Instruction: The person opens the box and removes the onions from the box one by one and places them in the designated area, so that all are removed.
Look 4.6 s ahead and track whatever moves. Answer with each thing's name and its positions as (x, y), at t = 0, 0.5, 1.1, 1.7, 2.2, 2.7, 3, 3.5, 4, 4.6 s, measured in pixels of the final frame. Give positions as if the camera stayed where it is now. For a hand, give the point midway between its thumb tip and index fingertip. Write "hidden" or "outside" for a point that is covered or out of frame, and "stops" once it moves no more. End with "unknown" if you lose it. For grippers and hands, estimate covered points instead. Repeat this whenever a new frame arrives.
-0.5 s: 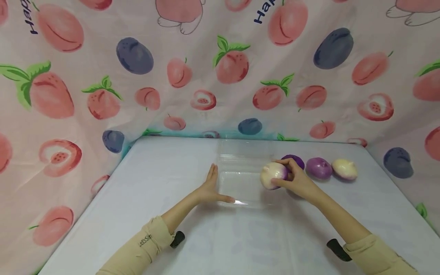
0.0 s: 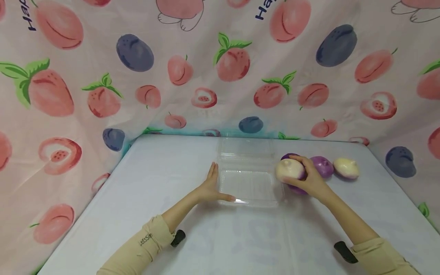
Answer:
white onion with purple patches: (290, 171) (303, 171) (314, 173) (329, 176) (333, 179) (333, 186) stops
right hand: (289, 167) (304, 168) (316, 170) (330, 172) (332, 176) (335, 183) (334, 184) (332, 183) stops

